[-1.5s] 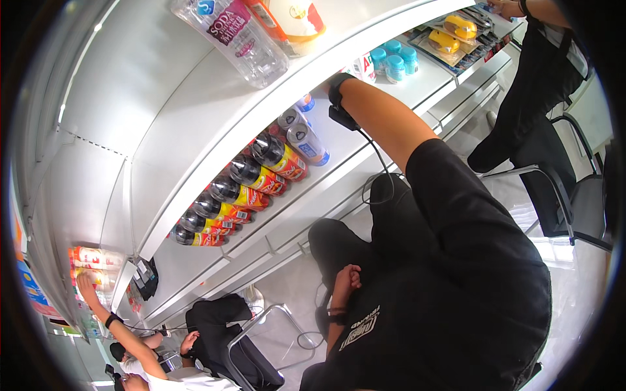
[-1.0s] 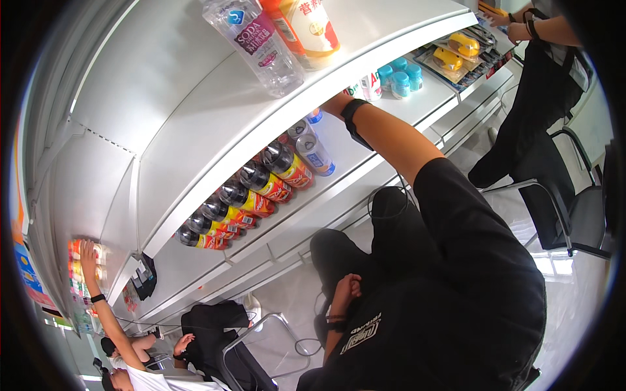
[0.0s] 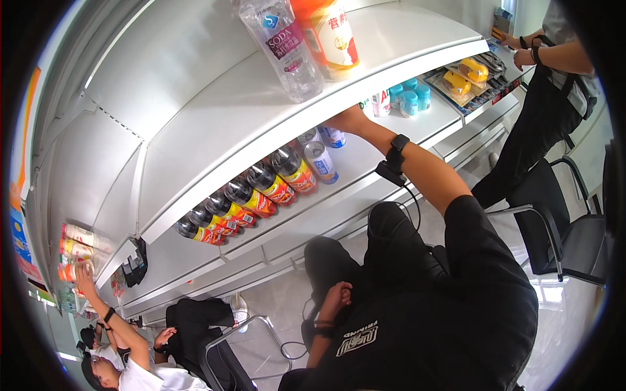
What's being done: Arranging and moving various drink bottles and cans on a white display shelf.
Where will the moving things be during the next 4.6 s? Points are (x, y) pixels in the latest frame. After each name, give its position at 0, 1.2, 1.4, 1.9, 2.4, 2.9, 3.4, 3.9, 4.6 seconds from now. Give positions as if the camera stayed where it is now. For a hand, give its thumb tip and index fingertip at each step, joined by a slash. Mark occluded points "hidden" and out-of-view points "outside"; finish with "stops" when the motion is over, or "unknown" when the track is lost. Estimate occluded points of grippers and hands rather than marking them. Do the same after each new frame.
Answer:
lavender drink can: (321, 162) (321, 162) (321, 162) (321, 162) (321, 162) (321, 162) (321, 162) (323, 140) (319, 137)
left hand: (343, 283)/(350, 288) (342, 283)/(349, 288) (343, 284)/(349, 288) (342, 283)/(348, 288) (339, 286)/(347, 292) (349, 250)/(352, 251) (348, 159)/(311, 166) (341, 153)/(306, 162) (343, 135)/(305, 155)
right hand: (319, 115)/(314, 104) (343, 155)/(348, 136) (346, 159)/(340, 139) (358, 189)/(353, 173) (382, 238)/(377, 233) (378, 242)/(374, 237) (378, 245)/(372, 239) (377, 245)/(371, 239) (375, 250)/(370, 243)

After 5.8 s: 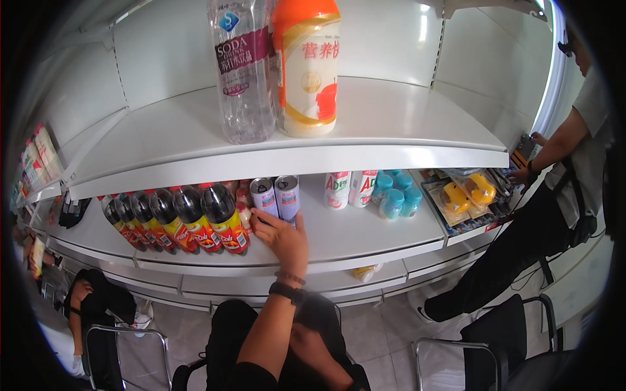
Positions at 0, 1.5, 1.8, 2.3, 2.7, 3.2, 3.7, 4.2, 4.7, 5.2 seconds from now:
clear soda water bottle with purple cap: (242, 64) (242, 64) (242, 64) (242, 64) (242, 64) (242, 64) (242, 64) (242, 64) (227, 56) (309, 320)
left hand: (298, 215)/(254, 211) (297, 238)/(295, 227) (297, 238)/(295, 228) (296, 238)/(295, 228) (296, 237)/(295, 228) (296, 238)/(294, 229) (301, 237)/(298, 230) (306, 249)/(308, 239) (249, 94)/(213, 84) (274, 347)/(274, 328)
right hand: (291, 335)/(288, 327) (291, 336)/(290, 332) (290, 337)/(292, 335) (292, 336)/(293, 335) (297, 337)/(290, 338) (301, 332)/(295, 330) (307, 329)/(301, 328) (305, 322)/(301, 321) (300, 325)/(296, 322) (287, 338)/(306, 308)

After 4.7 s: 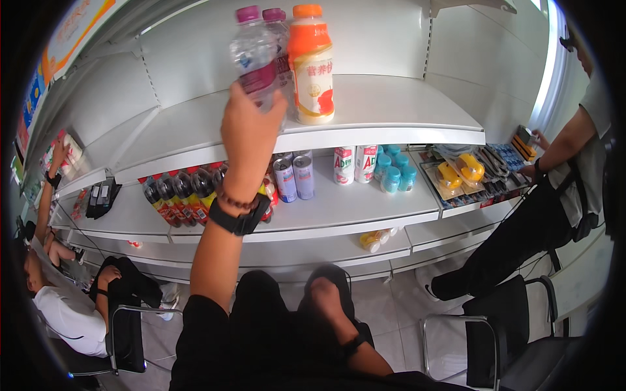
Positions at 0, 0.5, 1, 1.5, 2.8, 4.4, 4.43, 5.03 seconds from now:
clear soda water bottle with purple cap: (257, 70) (321, 272) (304, 187) (284, 191) stops
clear soda water bottle with purple cap: (280, 54) (280, 54) (280, 54) (280, 54) (280, 54) (312, 190) (312, 191) (301, 186)
orange and white drink bottle: (311, 66) (311, 66) (311, 66) (311, 66) (368, 187) (310, 166) stops
left hand: (276, 97)/(248, 90) (292, 293)/(293, 279) (273, 319)/(274, 318) (270, 313)/(272, 316) (268, 308)/(271, 313) stops
right hand: (315, 289)/(312, 286) (303, 289)/(319, 266) (299, 204)/(311, 189) (313, 212)/(310, 203) (354, 193)/(381, 178) (306, 195)/(331, 172) (306, 192)/(332, 171) (318, 211)/(324, 199)

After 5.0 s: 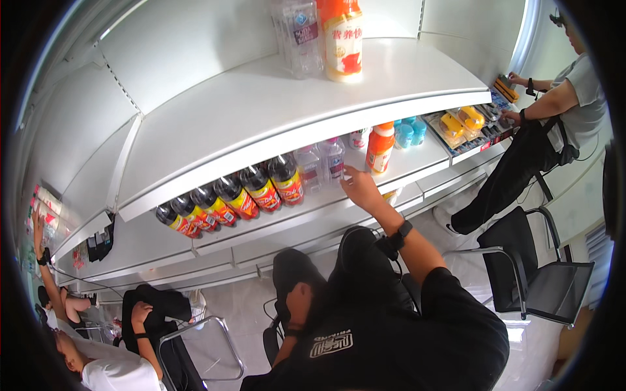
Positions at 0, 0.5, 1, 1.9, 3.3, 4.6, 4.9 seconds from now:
clear soda water bottle with purple cap: (303, 37) (303, 37) (299, 36) (396, 153) (351, 159) (341, 160) (341, 160)
clear soda water bottle with purple cap: hidden hidden hidden (282, 28) (282, 28) (353, 169) (370, 227)
right hand: (341, 181)/(342, 167) (313, 21)/outside (301, 21)/outside (422, 110)/(445, 110) (349, 139)/(352, 128) (401, 137)/(411, 119) (371, 216)/(371, 205)

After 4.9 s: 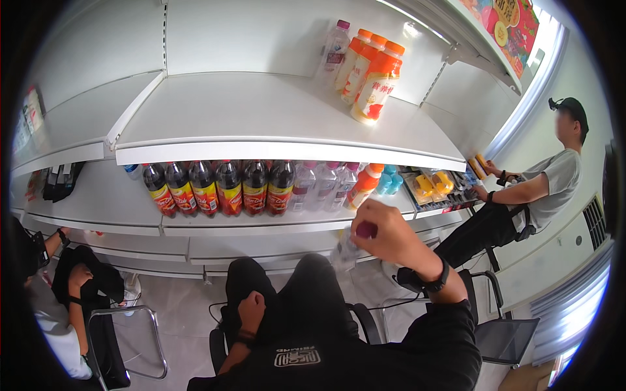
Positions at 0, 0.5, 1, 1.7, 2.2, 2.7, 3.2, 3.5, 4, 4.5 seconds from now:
clear soda water bottle with purple cap: (350, 246) (346, 201) (341, 189) (335, 183) (329, 177) (320, 169) (315, 159) (315, 161) hidden hidden
right hand: (358, 235)/(361, 226) (352, 184)/(356, 177) (337, 197)/(362, 169) (327, 197)/(343, 185) (326, 193)/(328, 175) (320, 181)/(327, 165) (317, 168)/(319, 157) (316, 168)/(318, 161) (316, 184)/(325, 168) (345, 208)/(338, 201)

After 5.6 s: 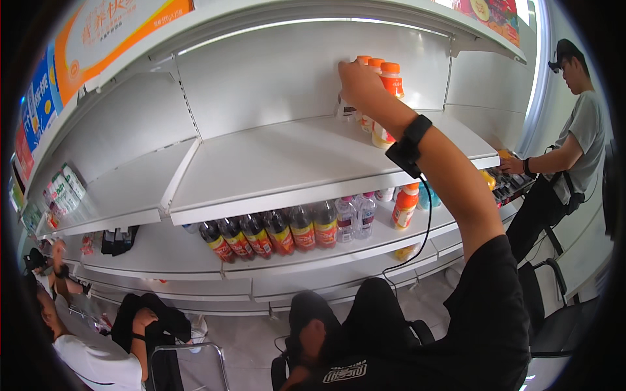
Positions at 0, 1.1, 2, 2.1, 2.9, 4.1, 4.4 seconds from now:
clear soda water bottle with purple cap: (347, 98) (413, 297) (375, 204) (374, 205) (367, 203) hidden hidden
orange and white drink bottle: (405, 206) (405, 206) (405, 206) (405, 206) (405, 206) (365, 203) (367, 204)
left hand: (320, 322)/(321, 326) (324, 320)/(328, 324) (356, 315)/(361, 317) (356, 315)/(361, 318) (339, 316)/(345, 319) (306, 318)/(311, 320) (303, 338)/(303, 338)
right hand: (348, 87)/(346, 83) (428, 244)/(423, 245) (378, 200)/(379, 195) (377, 199)/(378, 194) (368, 199)/(367, 195) (360, 226)/(379, 212) (372, 250)/(382, 233)

